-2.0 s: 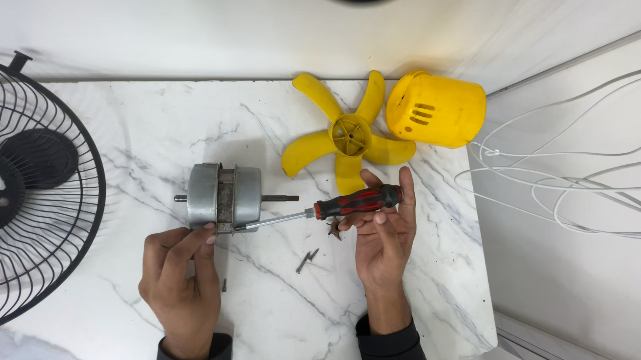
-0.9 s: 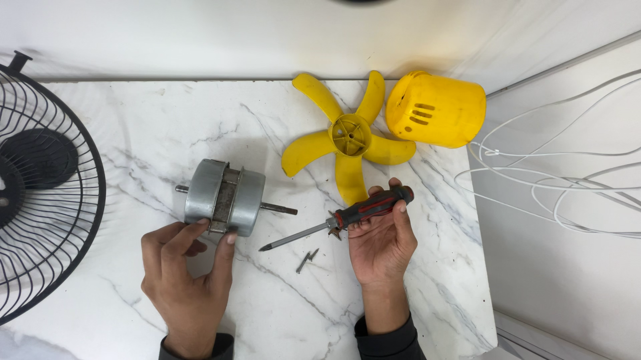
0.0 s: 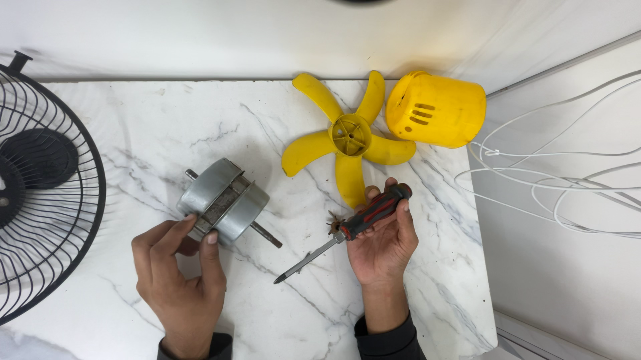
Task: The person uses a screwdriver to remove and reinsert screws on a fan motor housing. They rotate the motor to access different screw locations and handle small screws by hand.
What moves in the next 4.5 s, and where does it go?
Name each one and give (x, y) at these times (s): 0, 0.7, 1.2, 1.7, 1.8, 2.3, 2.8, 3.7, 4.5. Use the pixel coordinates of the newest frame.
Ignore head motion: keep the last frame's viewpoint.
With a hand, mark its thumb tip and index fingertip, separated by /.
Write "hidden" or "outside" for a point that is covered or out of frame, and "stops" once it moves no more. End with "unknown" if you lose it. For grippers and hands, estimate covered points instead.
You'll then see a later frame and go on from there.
red and black screwdriver: (354, 227) (353, 222) (356, 222) (343, 215) (339, 213) (339, 209) (337, 206) stops
long metal screw: (201, 229) (234, 235) stops
left hand: (213, 232)/(190, 222) (220, 243)/(216, 237) (219, 236)/(209, 230) (219, 236)/(211, 234) stops
right hand: (407, 201)/(390, 181) (415, 200)/(390, 172) (418, 202)/(390, 174) (402, 201)/(389, 175) (399, 202)/(388, 176) (401, 202)/(388, 174) (399, 200)/(388, 172) stops

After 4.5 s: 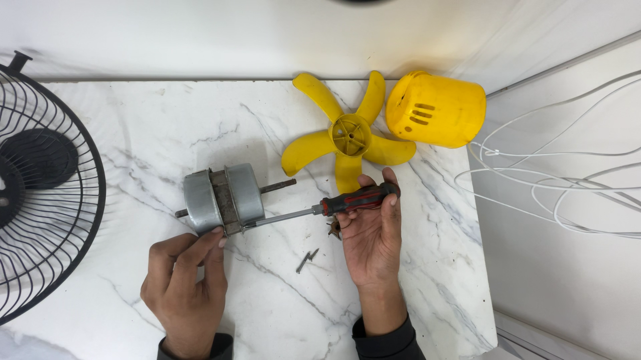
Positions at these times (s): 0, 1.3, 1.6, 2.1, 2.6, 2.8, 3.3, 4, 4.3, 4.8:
right hand: (395, 199)/(385, 171) (375, 203)/(401, 164) (374, 210)/(404, 173) (371, 213)/(408, 169) (368, 211)/(407, 172) (367, 208)/(405, 171) (365, 208)/(403, 171) (369, 216)/(403, 175) (371, 206)/(402, 169) (365, 208)/(401, 170)

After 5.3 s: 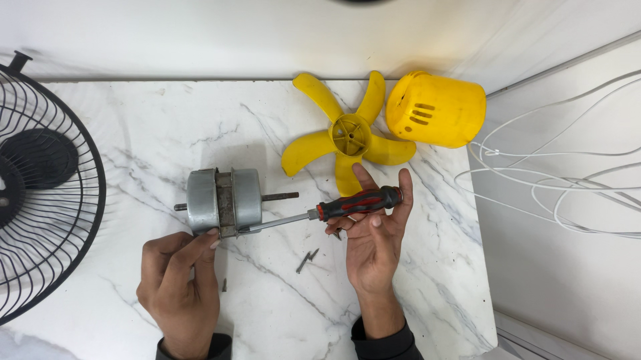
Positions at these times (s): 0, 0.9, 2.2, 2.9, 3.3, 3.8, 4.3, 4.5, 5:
red and black screwdriver: (332, 209) (330, 214) (329, 218) (329, 220) (329, 219) (271, 246) (326, 232) (330, 231) (328, 248)
left hand: (213, 239)/(210, 234) (207, 240)/(204, 230) (204, 241)/(202, 233) (206, 242)/(206, 234) (205, 240)/(204, 233) (217, 241)/(213, 233) (224, 250)/(210, 250) (249, 260)/(225, 257) (278, 272)/(254, 267)
right hand: (378, 215)/(406, 171) (370, 218)/(393, 174) (356, 223)/(391, 181) (347, 219)/(393, 175) (351, 217)/(393, 177) (307, 252)/(326, 222) (386, 206)/(385, 180) (392, 205)/(388, 179) (399, 231)/(364, 201)

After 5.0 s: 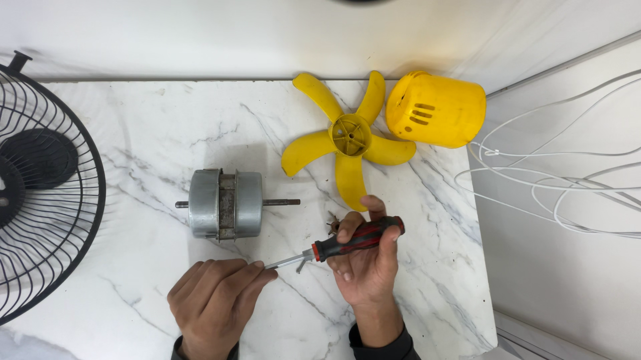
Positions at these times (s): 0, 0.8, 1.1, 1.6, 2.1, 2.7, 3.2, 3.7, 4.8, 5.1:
red and black screwdriver: (327, 248) (335, 225) (335, 225) (339, 222) (337, 219) (337, 220) (336, 230) (335, 230) (336, 224) (336, 222)
left hand: (278, 272)/(254, 268) (239, 242)/(211, 232) (242, 243)/(217, 234) (243, 244)/(220, 237) (238, 242)/(220, 235) (233, 241)/(220, 237) (228, 241)/(216, 234) stops
right hand: (399, 231)/(364, 201) (404, 210)/(369, 195) (402, 209)/(367, 193) (404, 207)/(372, 188) (388, 214)/(369, 183) (381, 223)/(373, 178) (387, 242)/(366, 199) (387, 224)/(362, 203) (363, 228)/(413, 192) (369, 227)/(411, 190)

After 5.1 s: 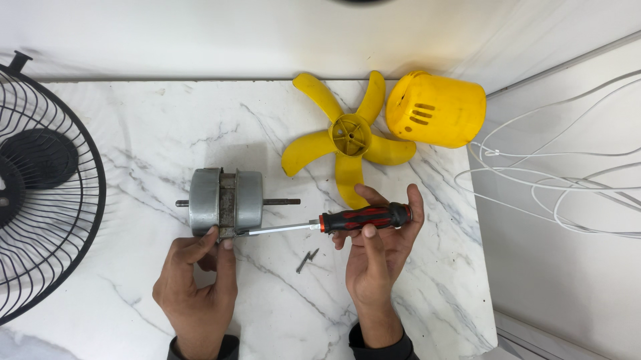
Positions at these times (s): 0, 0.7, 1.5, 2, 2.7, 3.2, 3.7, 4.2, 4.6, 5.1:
silver fan motor: (226, 202) (226, 201) (227, 193) (223, 184) (206, 186) (214, 190) (207, 175) (202, 170) stops
red and black screwdriver: (335, 222) (334, 219) (333, 217) (361, 210) (355, 214) (355, 222) (354, 227) (365, 229) (366, 216) (363, 219)
long metal screw: (302, 262) (302, 262) (302, 262) (302, 262) (302, 262) (302, 262) (302, 262) (302, 262) (304, 263) (286, 253)
long metal screw: (227, 237) (227, 236) (222, 224) hidden hidden hidden hidden hidden hidden hidden
left hand: (228, 241)/(213, 236) (228, 239)/(213, 235) (249, 241)/(209, 214) (230, 218)/(181, 180) (192, 208)/(160, 182) (202, 207)/(173, 193) (194, 186)/(169, 193) (248, 241)/(235, 259) (296, 280)/(290, 271) (276, 268)/(270, 261)
right hand: (369, 226)/(411, 190) (377, 221)/(412, 183) (369, 214)/(395, 182) (407, 202)/(409, 180) (400, 201)/(406, 182) (396, 202)/(401, 182) (390, 201)/(399, 185) (405, 201)/(416, 183) (412, 202)/(426, 182) (409, 202)/(416, 181)

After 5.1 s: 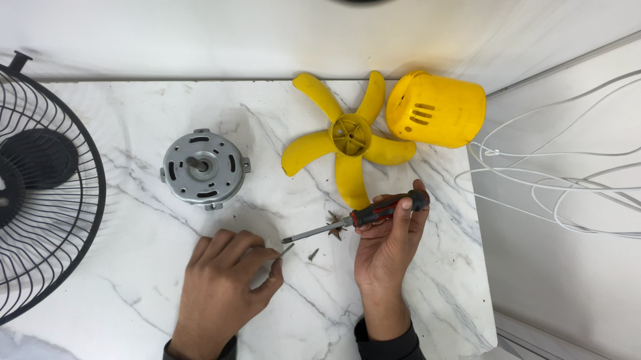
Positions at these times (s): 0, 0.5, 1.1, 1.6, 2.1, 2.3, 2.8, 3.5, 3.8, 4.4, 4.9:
silver fan motor: (203, 168) (203, 168) (203, 168) (203, 168) (203, 168) (202, 168) (236, 184) (231, 189) stops
red and black screwdriver: (363, 217) (299, 222) (268, 224) stops
long metal screw: (285, 251) (232, 231) (226, 233) (272, 247) (302, 218) (304, 218) (308, 217) (295, 212) (275, 204) stops
left hand: (275, 265)/(270, 259) (223, 243)/(217, 242) (213, 240)/(210, 243) (271, 251)/(264, 251) (236, 204)/(117, 186) (249, 191)/(143, 156) (255, 204)/(204, 167) (252, 213)/(196, 172) (253, 212)/(194, 172) (254, 213)/(191, 175) (254, 218)/(196, 174)
right hand: (409, 201)/(416, 180) (318, 218)/(349, 189) (285, 239)/(289, 219) (280, 252)/(278, 245) (300, 223)/(303, 212) (303, 221)/(305, 213) (311, 221)/(312, 213) (290, 217)/(303, 208) (270, 208)/(285, 203) (273, 211)/(284, 204) (277, 212)/(284, 203)

